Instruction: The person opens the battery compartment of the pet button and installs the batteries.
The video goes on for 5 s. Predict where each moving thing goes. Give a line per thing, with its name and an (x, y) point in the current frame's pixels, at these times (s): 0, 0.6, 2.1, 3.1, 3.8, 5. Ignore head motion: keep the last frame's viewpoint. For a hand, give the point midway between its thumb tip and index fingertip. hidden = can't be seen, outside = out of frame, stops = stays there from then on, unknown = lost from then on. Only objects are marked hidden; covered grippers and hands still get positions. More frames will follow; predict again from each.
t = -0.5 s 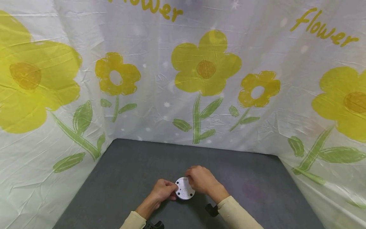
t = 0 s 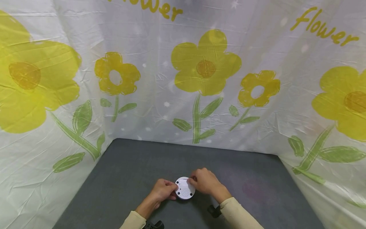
pink and white pet button: (184, 189) (184, 188) (185, 188) (185, 179) (185, 169) (188, 181)
left hand: (174, 188) (175, 188) (175, 187) (174, 172) (175, 169) (180, 179)
right hand: (187, 180) (186, 181) (189, 187) (190, 172) (190, 168) (190, 178)

